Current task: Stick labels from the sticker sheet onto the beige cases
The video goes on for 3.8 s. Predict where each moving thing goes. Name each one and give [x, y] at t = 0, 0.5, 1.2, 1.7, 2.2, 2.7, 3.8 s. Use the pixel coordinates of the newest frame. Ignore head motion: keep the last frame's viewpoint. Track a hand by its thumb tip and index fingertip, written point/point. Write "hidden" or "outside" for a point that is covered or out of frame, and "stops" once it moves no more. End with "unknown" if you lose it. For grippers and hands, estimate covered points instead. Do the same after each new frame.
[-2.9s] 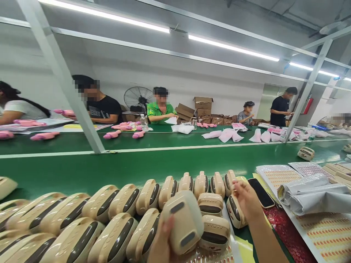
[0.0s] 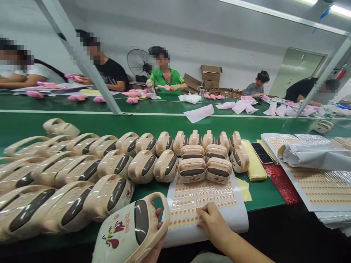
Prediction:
beige case with handle: [132, 232] [157, 226] [173, 219] [175, 220] [177, 221] [178, 219] [187, 222]
left hand: [111, 237]/[128, 209] [132, 238]/[153, 208] [155, 227]/[166, 209] [156, 226]/[171, 210] [157, 226]/[174, 209] [179, 249]/[170, 199] [191, 241]/[186, 204]
right hand: [201, 224]/[194, 216] [194, 213]/[199, 216] [185, 216]/[189, 225] [188, 218]/[196, 219] [190, 216]/[201, 206] [205, 209]/[206, 194] [194, 219]/[196, 206]

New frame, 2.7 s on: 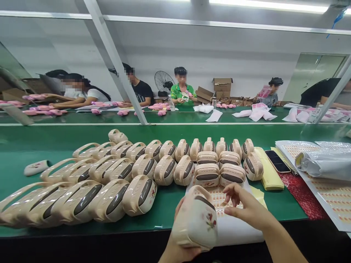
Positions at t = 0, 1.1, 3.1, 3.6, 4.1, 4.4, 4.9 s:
beige case with handle: [196, 219] [204, 222] [172, 202] stops
beige case with handle: [233, 175] [233, 175] hidden [193, 220] [200, 215] [202, 215] [204, 219]
left hand: [197, 249]/[188, 200] [208, 243]/[203, 205] unknown
right hand: [220, 211]/[221, 197] [210, 221]/[211, 208] [208, 229]/[203, 228] [217, 220]/[220, 223] [217, 215]/[216, 221] [216, 214]/[218, 218] [233, 208]/[238, 208]

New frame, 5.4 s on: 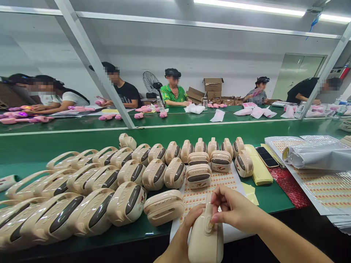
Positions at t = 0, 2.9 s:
beige case with handle: [164, 207] [173, 133]
beige case with handle: [206, 235] [226, 125]
left hand: outside/[199, 212] [171, 119]/[169, 119]
right hand: [209, 222]/[213, 205] [228, 119]/[229, 114]

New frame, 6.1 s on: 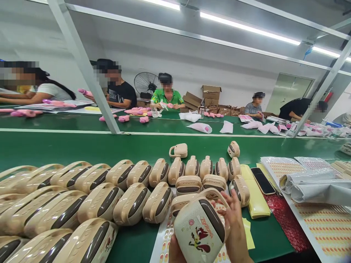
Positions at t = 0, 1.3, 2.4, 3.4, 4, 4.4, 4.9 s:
beige case with handle: [200, 228] [212, 231] hidden outside outside outside outside
left hand: [175, 234]/[200, 218] [208, 214]/[200, 203] unknown
right hand: [231, 204]/[234, 188] [220, 243]/[221, 251] [230, 196]/[230, 191] outside outside outside/[180, 249] [192, 250]/[192, 242]

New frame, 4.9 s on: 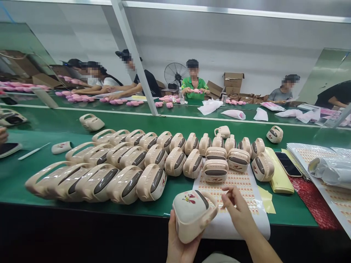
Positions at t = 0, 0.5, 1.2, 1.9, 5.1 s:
beige case with handle: [194, 215] [203, 228] [203, 226] [205, 228] [224, 129]
left hand: [177, 214]/[187, 200] [207, 255]/[204, 210] [203, 253]/[203, 207] [206, 258]/[205, 207] [148, 186]/[135, 182]
right hand: [223, 193]/[222, 192] [214, 223]/[211, 203] [213, 214]/[223, 208] [218, 217]/[219, 204] [210, 148]/[206, 139]

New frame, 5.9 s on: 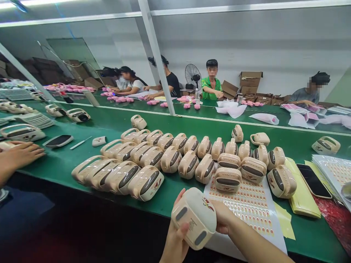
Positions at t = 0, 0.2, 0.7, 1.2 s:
beige case with handle: [194, 218] [183, 218] [174, 221] [173, 231]
left hand: [178, 215]/[182, 193] [161, 215]/[171, 201] [150, 221]/[164, 203] [149, 228]/[170, 207]

